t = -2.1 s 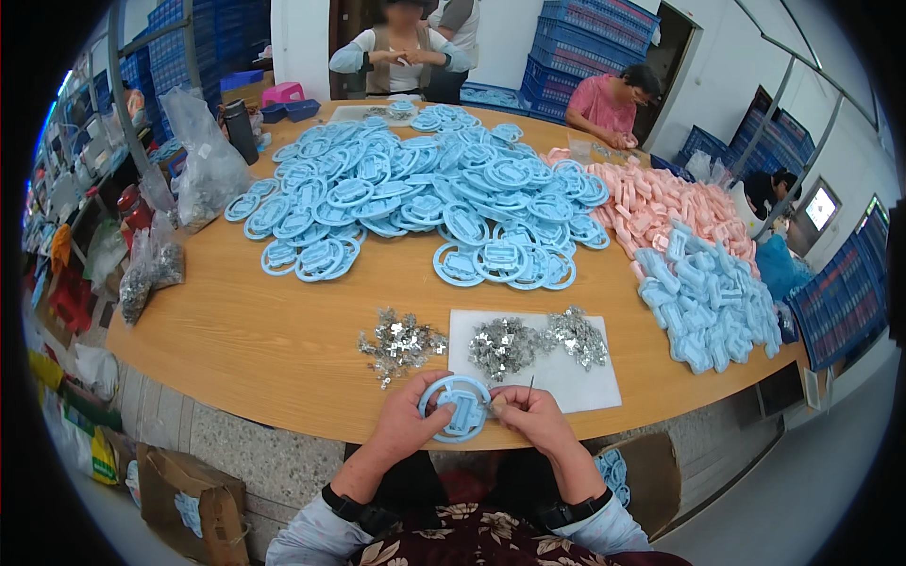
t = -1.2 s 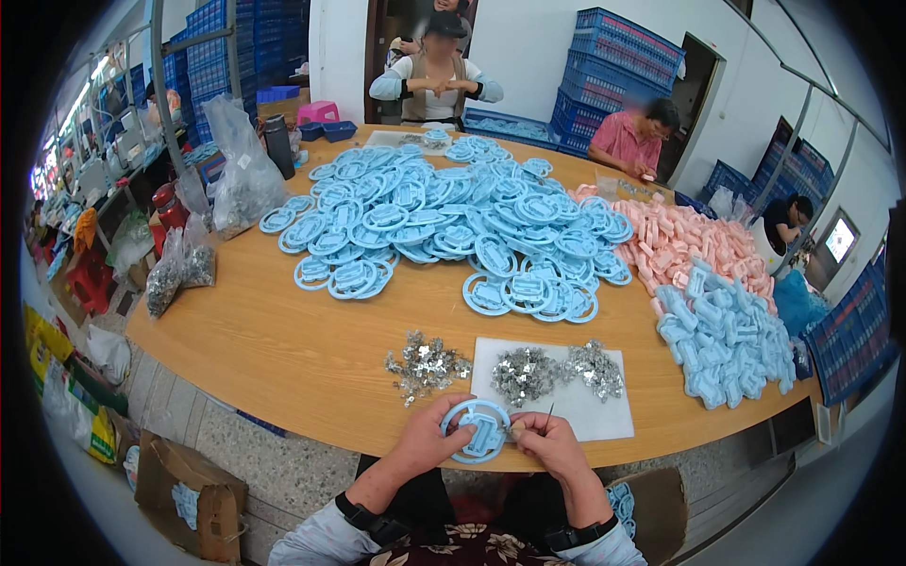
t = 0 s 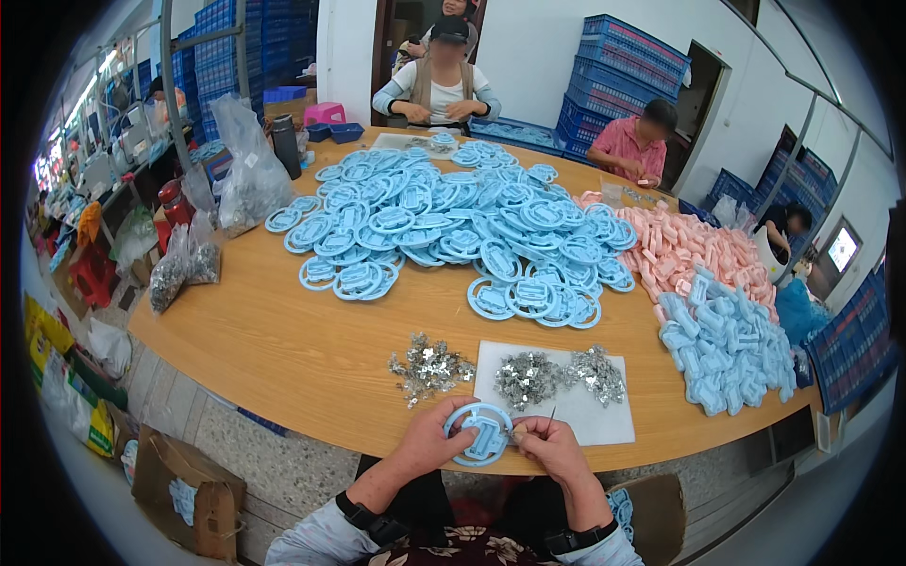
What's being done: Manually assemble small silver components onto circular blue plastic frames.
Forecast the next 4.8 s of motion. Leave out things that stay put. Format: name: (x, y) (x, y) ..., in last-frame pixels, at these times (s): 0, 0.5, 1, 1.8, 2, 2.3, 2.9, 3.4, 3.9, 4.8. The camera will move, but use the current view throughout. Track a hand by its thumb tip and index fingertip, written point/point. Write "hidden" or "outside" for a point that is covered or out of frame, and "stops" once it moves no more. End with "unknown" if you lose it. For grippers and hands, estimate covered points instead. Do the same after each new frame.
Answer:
small thin screwdriver: (552, 419) (553, 418) (554, 418) (577, 414) (578, 419) (577, 420) (579, 425) (536, 421) (528, 418) (525, 422)
small silver metal clip: hidden hidden hidden (534, 418) (535, 420) (533, 423) (540, 421) (499, 415) (497, 412) hidden
left hand: (478, 434)/(475, 407) (479, 433)/(475, 406) (477, 433)/(476, 406) (469, 426)/(471, 404) (470, 427)/(472, 404) (470, 426)/(472, 404) (459, 410)/(471, 397) (461, 406)/(471, 397) stops
right hand: (515, 437)/(510, 428) (516, 438)/(512, 430) (518, 436)/(512, 427) (542, 426)/(538, 422) (543, 425)/(540, 421) (539, 430)/(536, 424) (542, 426)/(544, 422) (505, 422)/(512, 412) (502, 421)/(507, 412) (522, 422)/(513, 405)

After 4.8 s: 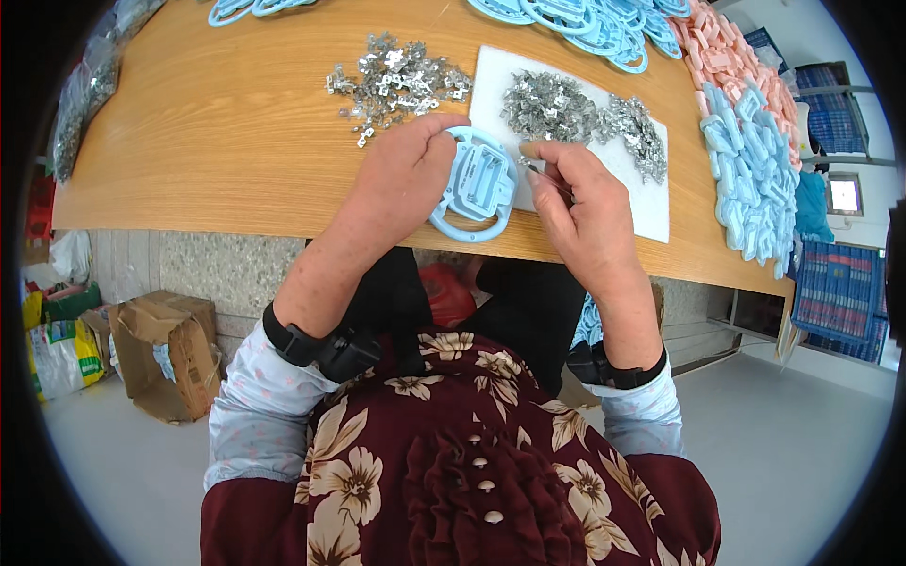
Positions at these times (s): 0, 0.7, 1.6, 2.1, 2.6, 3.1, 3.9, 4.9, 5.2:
small thin screwdriver: (549, 180) (561, 188) (496, 172) (531, 164) (541, 169) (542, 170) (533, 170) (482, 182) (492, 157)
left hand: (446, 135)/(461, 127) (472, 164)/(479, 136) (471, 168)/(469, 137) (470, 169)/(468, 139) (473, 167)/(467, 143) (476, 167)/(469, 142) (477, 168)/(465, 144) (458, 151)/(476, 146) (454, 152)/(472, 146)
right hand: (544, 179)/(533, 149) (529, 189)/(527, 164) (514, 201)/(516, 184) (529, 175)/(539, 156) (514, 170)/(517, 167) (513, 173)/(516, 169) (506, 183)/(501, 170) (506, 178)/(504, 166) (504, 166)/(504, 156)

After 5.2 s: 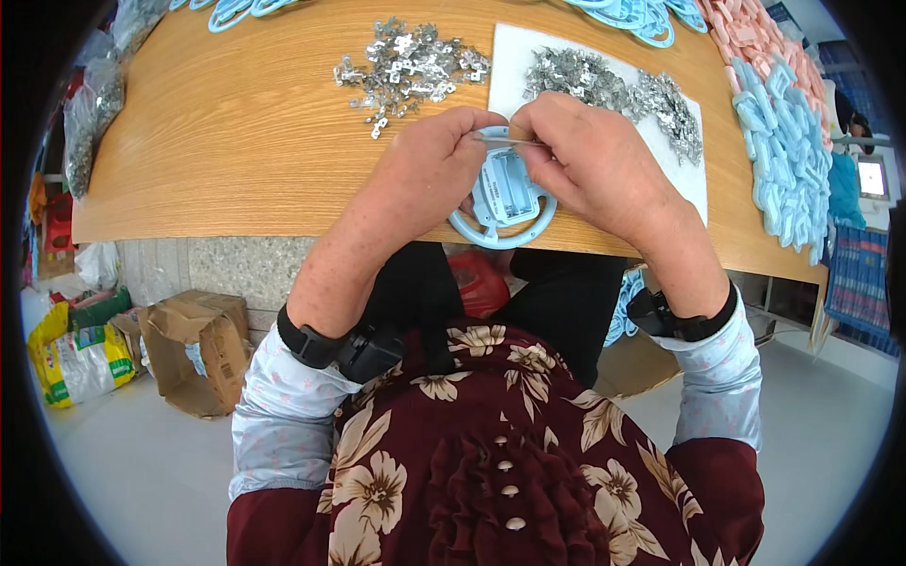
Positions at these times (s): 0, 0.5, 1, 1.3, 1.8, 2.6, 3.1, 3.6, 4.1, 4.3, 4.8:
small thin screwdriver: (518, 141) (532, 139) (531, 143) (520, 153) (574, 135) (566, 163) hidden hidden hidden hidden hidden
left hand: (478, 137)/(497, 130) (481, 138)/(497, 131) (480, 139)/(496, 132) (481, 141)/(497, 131) (495, 155)/(497, 131) (501, 149)/(493, 128) (486, 147)/(500, 131) (492, 150)/(497, 132) (492, 154)/(499, 133) (485, 161)/(497, 132) (483, 160)/(496, 130)
right hand: (532, 151)/(531, 140) (527, 152)/(532, 140) (526, 154)/(530, 140) (526, 161)/(531, 149) (568, 147)/(564, 126) (568, 172)/(559, 146) (564, 195)/(538, 162) (569, 199)/(541, 161) (565, 196)/(542, 167) (564, 192)/(540, 162) (560, 200)/(531, 166)

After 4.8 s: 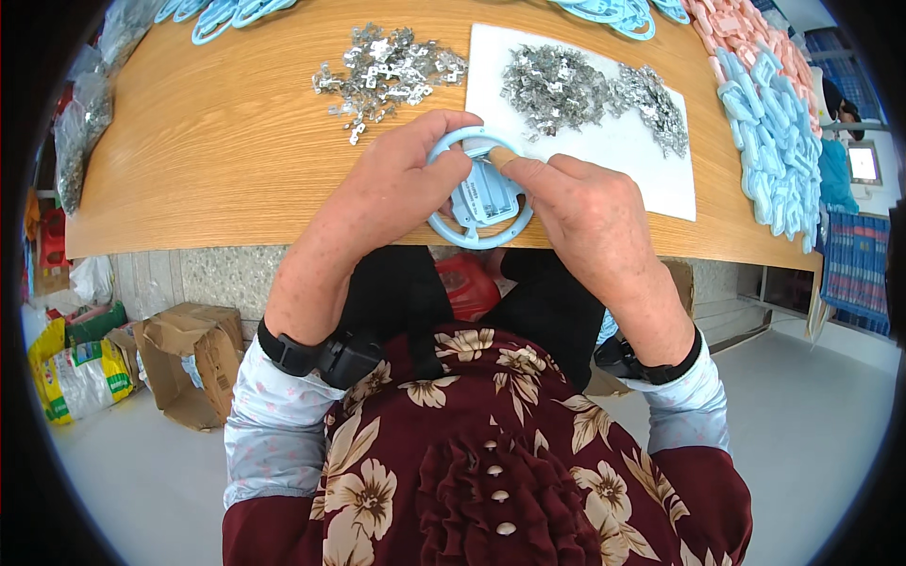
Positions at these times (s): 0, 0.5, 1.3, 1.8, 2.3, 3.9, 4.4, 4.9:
light blue circular plastic frame: (478, 187) (478, 188) (491, 178) (447, 174) (459, 182) hidden hidden hidden
light blue circular plastic frame: hidden hidden hidden hidden hidden outside (628, 67) (485, 217)
small thin screwdriver: hidden hidden (592, 156) (567, 183) (525, 291) hidden hidden hidden
left hand: (460, 162)/(474, 131) (453, 150)/(479, 131) (450, 130)/(490, 116) (450, 136)/(513, 131) (463, 136)/(523, 138) outside (611, 77)/outside (479, 168)/(491, 160)
right hand: (540, 198)/(509, 165) (536, 199)/(531, 185) (589, 184)/(575, 167) (551, 187)/(540, 165) (524, 255)/(525, 213) (674, 273)/(674, 261) (651, 183)/(639, 153) (566, 200)/(557, 180)

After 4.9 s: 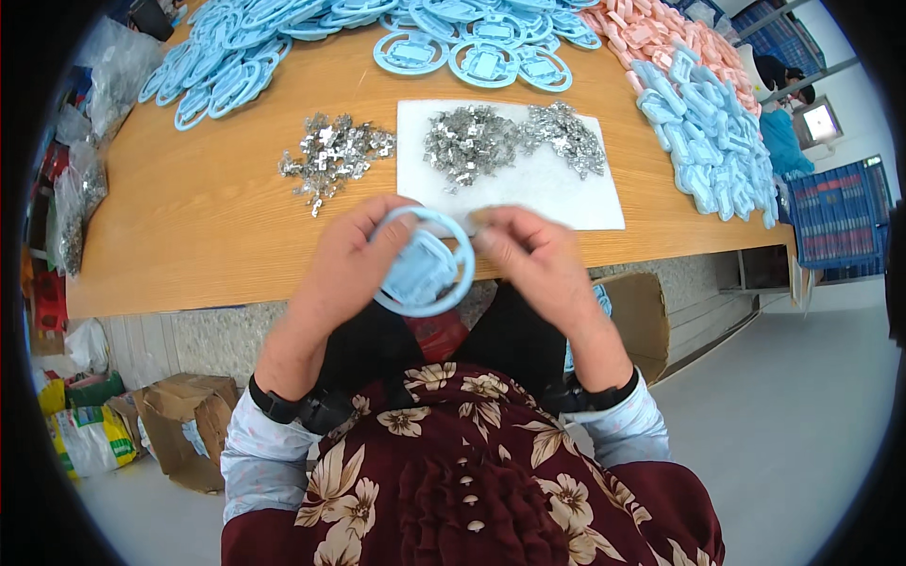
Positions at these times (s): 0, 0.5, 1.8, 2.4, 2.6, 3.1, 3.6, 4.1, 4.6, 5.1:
light blue circular plastic frame: (422, 260) (406, 253) (419, 241) (419, 243) (420, 244) (424, 254) (438, 265) (414, 273) (383, 260) (385, 265)
small thin screwdriver: hidden (479, 188) (470, 207) (454, 208) (428, 221) (489, 198) (502, 196) (478, 209) (396, 159) (380, 159)
left hand: (410, 222)/(422, 214) (390, 206)/(411, 202) (395, 203)/(415, 189) (396, 203)/(414, 194) (395, 202)/(413, 191) (400, 213)/(425, 197) (416, 233)/(431, 211) (408, 237)/(438, 242) (381, 232)/(383, 207) (379, 230)/(391, 226)
right hand: (485, 235)/(478, 220) (468, 201)/(472, 186) (456, 226)/(461, 210) (453, 224)/(458, 212) (460, 226)/(448, 211) (462, 216)/(454, 223) (471, 215)/(455, 232) (434, 244)/(431, 222) (396, 175)/(394, 163) (386, 174)/(388, 165)

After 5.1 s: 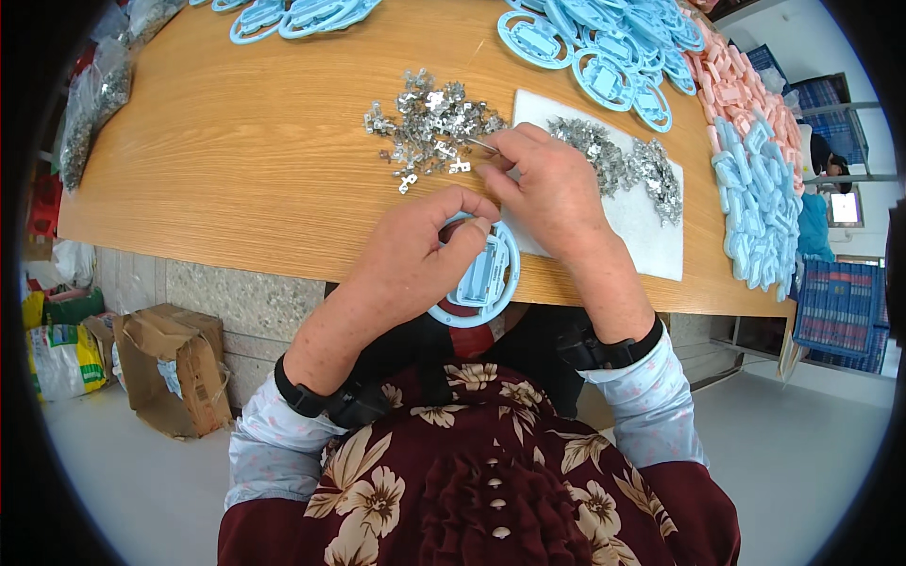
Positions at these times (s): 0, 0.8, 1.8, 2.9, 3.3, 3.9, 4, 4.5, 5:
light blue circular plastic frame: (471, 269) (512, 267) (499, 255) (512, 249) stops
small thin screwdriver: (488, 147) (595, 219) (670, 228) (603, 249) (559, 217) (560, 231) (562, 235) hidden hidden
left hand: (476, 230)/(485, 226) (496, 216)/(513, 211) (490, 201)/(501, 203) (502, 200)/(511, 201) stops
right hand: (492, 166)/(494, 156) (564, 236)/(551, 240) (659, 227)/(661, 223) (575, 239)/(576, 229) (538, 232)/(549, 221) (556, 247)/(557, 225) (562, 248)/(561, 221) (565, 259)/(548, 233) (566, 256)/(548, 231)

